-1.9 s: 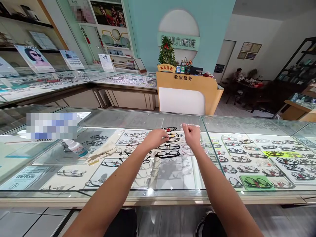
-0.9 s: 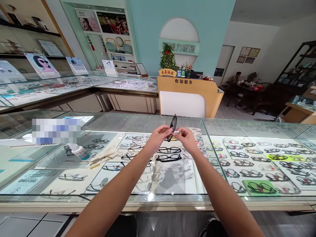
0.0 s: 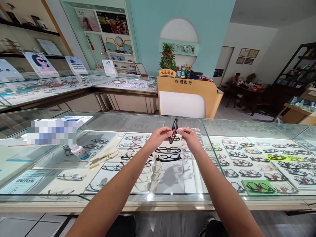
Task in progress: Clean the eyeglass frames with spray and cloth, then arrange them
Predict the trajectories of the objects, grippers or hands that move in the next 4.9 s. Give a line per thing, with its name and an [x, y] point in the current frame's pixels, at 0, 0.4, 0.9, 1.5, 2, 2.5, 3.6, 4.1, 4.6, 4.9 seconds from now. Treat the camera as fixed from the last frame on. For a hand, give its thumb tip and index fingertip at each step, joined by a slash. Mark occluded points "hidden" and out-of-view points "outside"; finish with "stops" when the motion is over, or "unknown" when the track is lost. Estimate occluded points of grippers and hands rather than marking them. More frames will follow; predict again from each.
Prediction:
black round eyeglasses with red accents: [174, 130] [174, 132] [171, 127] [171, 128] [175, 129] [166, 122] [179, 130] [182, 128] [181, 127] [178, 128]
small white spray bottle: [79, 151] [79, 151] [79, 151] [79, 151] [79, 151] [79, 151] [79, 151] [71, 150] [148, 127] [155, 131]
left hand: [174, 132]/[173, 133] [173, 133]/[173, 134] [172, 128]/[171, 130] [171, 129]/[170, 132] [174, 131]/[173, 132] [164, 123]/[163, 124] [100, 144]/[100, 145] [85, 151]/[80, 149] [143, 113]/[152, 128] [150, 118]/[156, 137]
right hand: [177, 130]/[177, 130] [178, 130]/[178, 131] [174, 133]/[175, 133] [191, 124]/[193, 122] [180, 130]/[180, 134] [185, 128]/[187, 128] [176, 133]/[174, 133] [179, 130]/[177, 130] [179, 129]/[177, 131] [177, 129]/[174, 132]

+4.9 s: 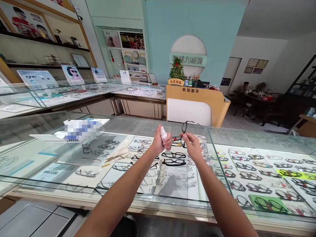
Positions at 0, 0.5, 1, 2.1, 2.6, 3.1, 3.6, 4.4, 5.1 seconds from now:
black round eyeglasses with red accents: [184, 134] [174, 140] [176, 138] [183, 135] [182, 135] [182, 136] [184, 135] [178, 137] [174, 140]
small white spray bottle: [164, 136] [165, 137] [166, 139] [127, 131] [127, 134] stops
beige cleaning cloth: [118, 154] [118, 154] [118, 154] [118, 154] [118, 154] [117, 155] [151, 146] [172, 136] [168, 140]
left hand: [160, 123]/[164, 141] [165, 128]/[165, 143] [168, 131]/[166, 145] [132, 133]/[130, 132] [134, 137]/[130, 135] [123, 155]/[115, 154] [153, 131]/[153, 134] [172, 130]/[173, 134] [176, 135]/[171, 138]
right hand: [183, 135]/[181, 138] [175, 140]/[170, 145] [178, 138]/[172, 142] [184, 135]/[179, 136] [183, 136]/[179, 137] [183, 137]/[178, 138] [184, 136]/[180, 137] [178, 138]/[174, 141] [174, 142]/[171, 147]

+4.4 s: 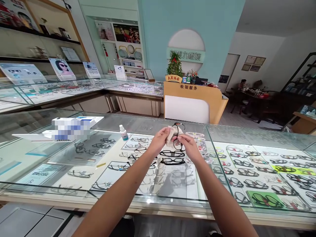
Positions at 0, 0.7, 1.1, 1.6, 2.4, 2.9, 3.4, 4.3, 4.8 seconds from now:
black round eyeglasses with red accents: [177, 136] [173, 138] [174, 138] [176, 135] [172, 139] stops
beige cleaning cloth: [171, 135] [167, 140] [167, 137] [168, 137] [166, 137] [166, 138] [168, 134] [166, 137] [166, 136]
left hand: [171, 128]/[172, 133] [175, 133]/[170, 136] [170, 127]/[171, 134] [171, 128]/[174, 133] [169, 127]/[170, 136] [171, 128]/[172, 134] [175, 135]/[173, 134] [170, 128]/[169, 137] [173, 129]/[169, 137]
right hand: [178, 137]/[173, 140] [173, 141]/[170, 145] [174, 139]/[170, 143] [178, 136]/[173, 140] [172, 141]/[168, 146] [172, 140]/[169, 146] [174, 139]/[170, 145] [172, 141]/[168, 146] [172, 141]/[167, 145]

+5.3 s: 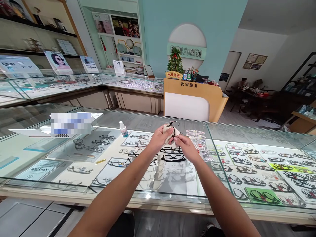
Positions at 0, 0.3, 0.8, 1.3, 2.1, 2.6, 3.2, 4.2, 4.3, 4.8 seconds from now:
black round eyeglasses with red accents: [173, 136] [180, 133] [183, 129] stops
beige cleaning cloth: [169, 133] [170, 136] [177, 144] [178, 141] [177, 144] [176, 142] [177, 141] [176, 143] stops
left hand: [174, 128]/[170, 133] [170, 123]/[173, 130] [179, 131]/[181, 136] [184, 139]/[182, 136] [181, 134]/[181, 132] [180, 135]/[180, 135] [179, 135]/[180, 135] [178, 131]/[179, 133] stops
right hand: [174, 137]/[169, 142] [182, 132]/[177, 136] [184, 131]/[178, 131] [183, 131]/[178, 131] [181, 132]/[177, 134] [183, 132]/[178, 132] [183, 132]/[179, 131] [180, 134]/[175, 134] stops

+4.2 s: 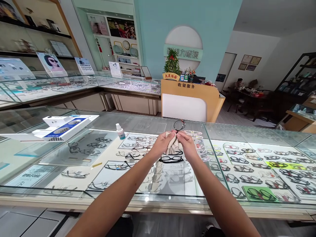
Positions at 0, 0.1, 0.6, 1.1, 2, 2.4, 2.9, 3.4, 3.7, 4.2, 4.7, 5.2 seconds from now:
black round eyeglasses with red accents: [178, 130] [178, 130] [179, 130] [178, 129] [185, 129] [185, 130] [185, 130] [186, 129] [183, 134] [180, 129] [175, 125] [175, 125]
beige cleaning cloth: [173, 144] [173, 144] [172, 144] [173, 144] [154, 134] [101, 144] [95, 152] [88, 160] stops
left hand: [175, 132]/[176, 134] [174, 131]/[177, 134] [175, 131]/[176, 133] [177, 134]/[177, 134] [162, 125]/[157, 132] [107, 142]/[110, 140] [106, 150]/[99, 148] [175, 131]/[174, 115] [178, 137]/[177, 122] [176, 133]/[169, 122] [171, 129]/[161, 120] [171, 129]/[162, 121]
right hand: [177, 135]/[173, 135] [177, 134]/[174, 135] [176, 134]/[173, 136] [177, 134]/[173, 137] [188, 130]/[184, 132] [188, 130]/[185, 134] [188, 131]/[186, 135] [190, 130]/[188, 135] [187, 134]/[185, 140] [190, 131]/[190, 125] [182, 132]/[189, 124] [182, 132]/[190, 124]

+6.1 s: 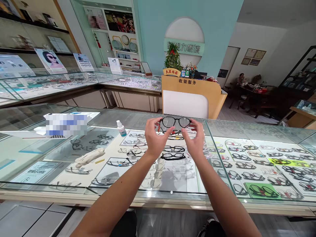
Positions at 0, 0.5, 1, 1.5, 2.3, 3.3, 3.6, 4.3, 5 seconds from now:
black round eyeglasses with red accents: [176, 122] [177, 122] [177, 122] [178, 122] [178, 122] [178, 124] [178, 123] [179, 134] [180, 128]
left hand: [174, 126]/[162, 119] [174, 127]/[162, 119] [174, 127]/[163, 117] [174, 127]/[163, 117] [174, 126]/[164, 116] [175, 127]/[167, 118] [174, 126]/[167, 117] [176, 134]/[176, 122] [180, 131]/[179, 133]
right hand: [184, 129]/[190, 120] [183, 129]/[190, 120] [184, 129]/[192, 118] [184, 129]/[192, 118] [184, 128]/[191, 119] [183, 129]/[191, 122] [183, 129]/[190, 122] [181, 131]/[181, 133] [181, 131]/[180, 130]

